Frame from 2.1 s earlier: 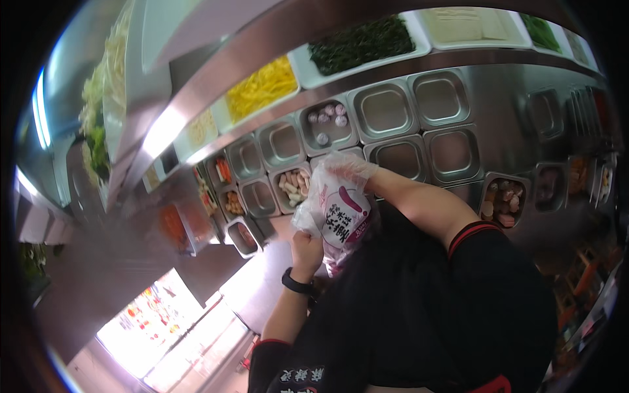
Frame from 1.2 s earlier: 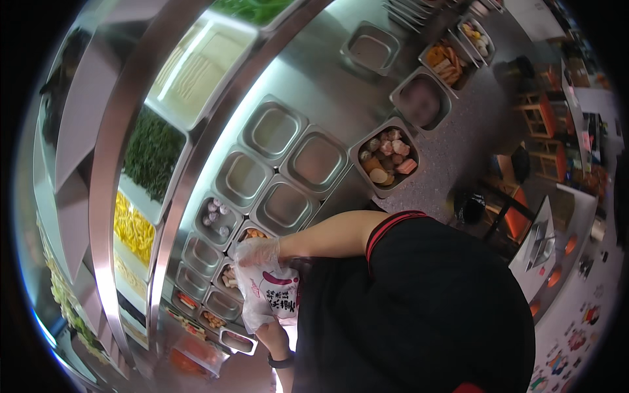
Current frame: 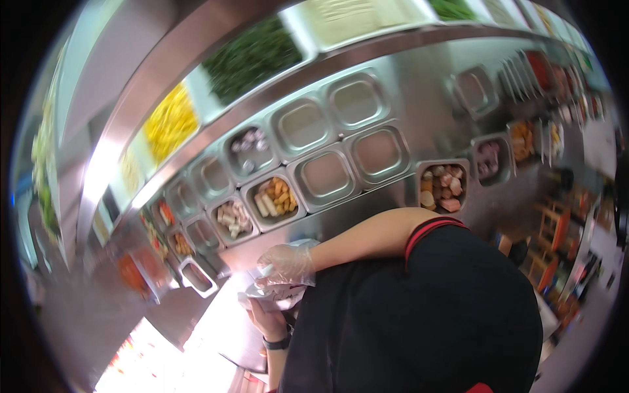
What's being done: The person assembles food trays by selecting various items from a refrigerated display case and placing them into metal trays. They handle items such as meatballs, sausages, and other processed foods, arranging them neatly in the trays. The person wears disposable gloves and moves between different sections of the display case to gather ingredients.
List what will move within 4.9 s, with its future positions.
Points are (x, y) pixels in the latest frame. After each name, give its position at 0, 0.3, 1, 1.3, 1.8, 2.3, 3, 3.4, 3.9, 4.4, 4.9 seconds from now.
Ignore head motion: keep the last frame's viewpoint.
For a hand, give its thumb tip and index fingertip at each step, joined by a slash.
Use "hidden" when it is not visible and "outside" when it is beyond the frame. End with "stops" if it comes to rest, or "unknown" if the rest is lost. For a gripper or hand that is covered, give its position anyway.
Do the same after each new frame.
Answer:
white and purple plastic food bag: (280, 283) (294, 289) (342, 369) (347, 369) outside (317, 384) hidden hidden hidden hidden hidden
left hand: (250, 299)/(249, 285) (267, 315)/(271, 305) (339, 368)/(338, 361) (347, 381)/(340, 376) outside outside (304, 377)/(308, 378) (255, 341)/(251, 337) (228, 196)/(226, 186) (229, 139)/(230, 127) (232, 140)/(232, 133)
right hand: (259, 281)/(270, 270) (276, 319)/(286, 305) (331, 380)/(334, 374) (302, 370)/(300, 369) (280, 377)/(279, 376) (302, 374)/(300, 371) (327, 357)/(328, 349) (350, 335)/(352, 325) (371, 293)/(376, 285) (350, 263)/(356, 256) (314, 239)/(320, 232)

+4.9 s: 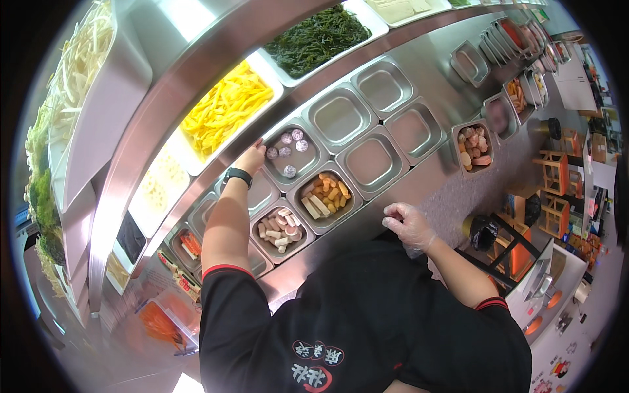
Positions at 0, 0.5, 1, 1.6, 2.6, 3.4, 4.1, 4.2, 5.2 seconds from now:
metal tray of mixed meatballs and slices: (474, 148) (474, 148) (474, 148) (474, 148) (474, 148) (474, 148) (466, 155) (466, 154) (372, 223)
pair of pink meatballs: hidden hidden hidden hidden hidden hidden (467, 145) (464, 145) (390, 184)
left hand: (264, 148)/(261, 142) (264, 154)/(261, 144) (265, 156)/(260, 142) (262, 159)/(258, 145) (261, 202)/(252, 182) (372, 216)/(369, 192) (437, 168)/(432, 171) (435, 169)/(431, 172) (353, 238)/(355, 233)
right hand: (385, 221)/(387, 215) (356, 157)/(350, 140) (297, 168)/(300, 143) (282, 165)/(289, 156) (316, 194)/(306, 186) (468, 211)/(468, 199) (474, 147)/(472, 137) (471, 151)/(468, 141) (385, 194)/(379, 183)

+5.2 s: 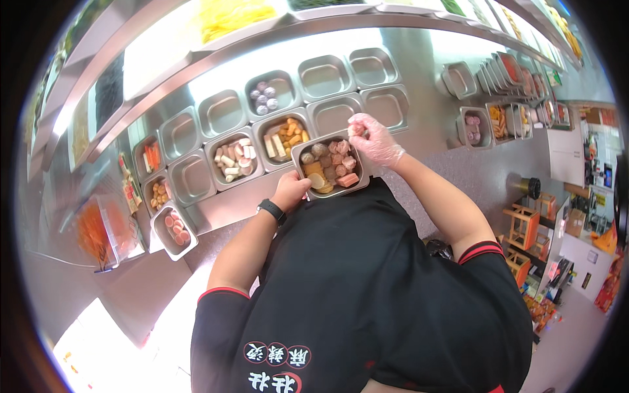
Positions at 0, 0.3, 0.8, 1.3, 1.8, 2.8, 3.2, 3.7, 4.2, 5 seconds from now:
metal tray of mixed meatballs and slices: (330, 165) (298, 183) (282, 187) stops
pair of pink meatballs: (358, 130) (312, 124) (284, 134) stops
handful of pink meatballs: (339, 154) (339, 154) (339, 154) (310, 162) (285, 169) (285, 164) (278, 94) stops
left hand: (307, 183)/(311, 182) (283, 205)/(284, 204) (273, 210)/(274, 211) (274, 205)/(275, 208) (275, 203)/(276, 205) (274, 201)/(274, 205) (275, 204)/(274, 209) (275, 204)/(275, 207) (272, 202)/(273, 206) (273, 199)/(273, 203)
right hand: (351, 138)/(348, 126) (311, 131)/(309, 124) (285, 136)/(287, 131) (298, 176)/(289, 169) (298, 181)/(298, 177) (300, 170)/(298, 165) (284, 98)/(285, 93) (306, 91)/(297, 79) (292, 94)/(289, 90) (300, 180)/(300, 178)

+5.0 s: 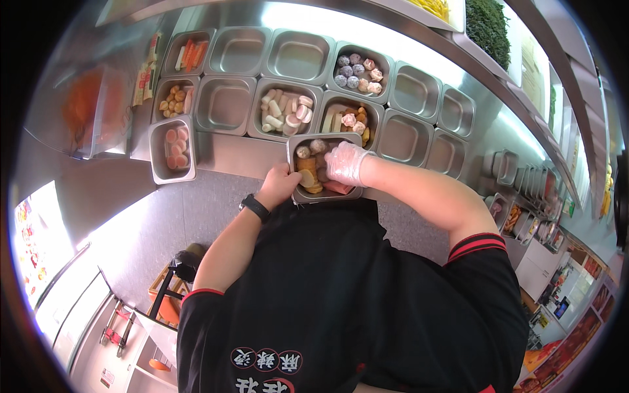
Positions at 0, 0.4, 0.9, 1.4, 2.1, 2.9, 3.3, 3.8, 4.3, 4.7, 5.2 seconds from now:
pair of pink meatballs: (354, 124) (354, 124) (354, 124) (354, 113) (370, 71) (374, 63) hidden hidden hidden hidden hidden
single pink meatball: (330, 160) (369, 67) (369, 75) (369, 75) hidden hidden hidden hidden hidden hidden hidden
left hand: (298, 175)/(293, 178) (298, 177)/(291, 182) (295, 179)/(292, 182) (295, 178)/(290, 184) (293, 181)/(290, 185) (294, 179)/(288, 183) (288, 175)/(283, 180) (279, 171)/(277, 170) (265, 182)/(255, 180) (268, 192)/(255, 189) (253, 196)/(246, 195)
right hand: (341, 173)/(341, 171) (369, 79)/(369, 78) (387, 92)/(389, 82) (356, 127)/(344, 119) (370, 72)/(368, 65) (421, 117)/(422, 110) (425, 159)/(426, 166) (486, 231)/(495, 225) (479, 216)/(483, 206) (479, 214)/(483, 205) (481, 210)/(486, 204)

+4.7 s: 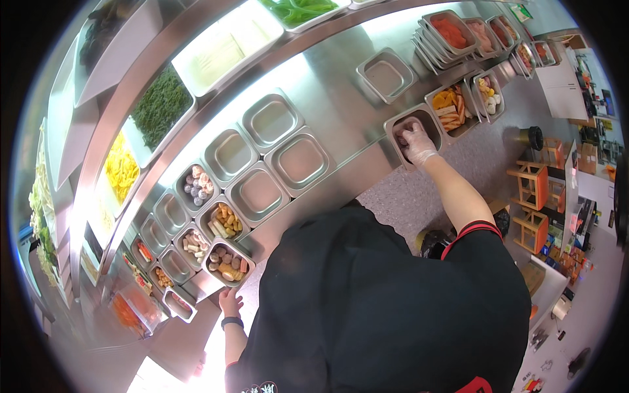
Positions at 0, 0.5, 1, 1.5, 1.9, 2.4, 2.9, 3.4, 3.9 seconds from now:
handful of purple balls: (406, 133) (413, 131) (261, 158) (188, 192) stops
left hand: (234, 287)/(232, 288) (233, 294)/(232, 294) (256, 299)/(257, 298) (285, 321)/(287, 321) (270, 301)/(271, 300) (271, 309)/(273, 308) (279, 302)/(281, 301) (275, 300)/(277, 299) (278, 295)/(280, 294)
right hand: (407, 147)/(402, 136) (410, 137)/(412, 126) (269, 168)/(262, 150) (196, 190)/(191, 183) (208, 162)/(203, 156) (206, 195)/(205, 195) (197, 169)/(193, 165) (212, 175)/(212, 170) (215, 165)/(209, 163)

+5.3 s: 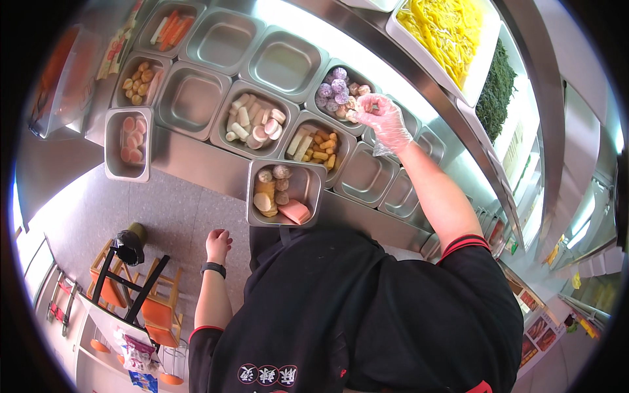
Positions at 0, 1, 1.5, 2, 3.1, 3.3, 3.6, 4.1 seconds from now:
metal tray of mixed meatballs and slices: (285, 195) (285, 195) (285, 195) (285, 195) (367, 226) (378, 226) stops
left hand: (225, 231)/(226, 231) (221, 230)/(221, 228) (211, 228)/(211, 227) (211, 200)/(212, 198) (334, 223)/(327, 220) (349, 222)/(341, 218) (339, 211)/(330, 206) (290, 195)/(287, 194)
right hand: (358, 113)/(361, 105) (382, 119)/(377, 117) (381, 127)/(379, 124) (382, 199)/(387, 204) (386, 253)/(385, 244) (387, 258)/(387, 249) (382, 259)/(384, 250) (348, 278)/(350, 273)

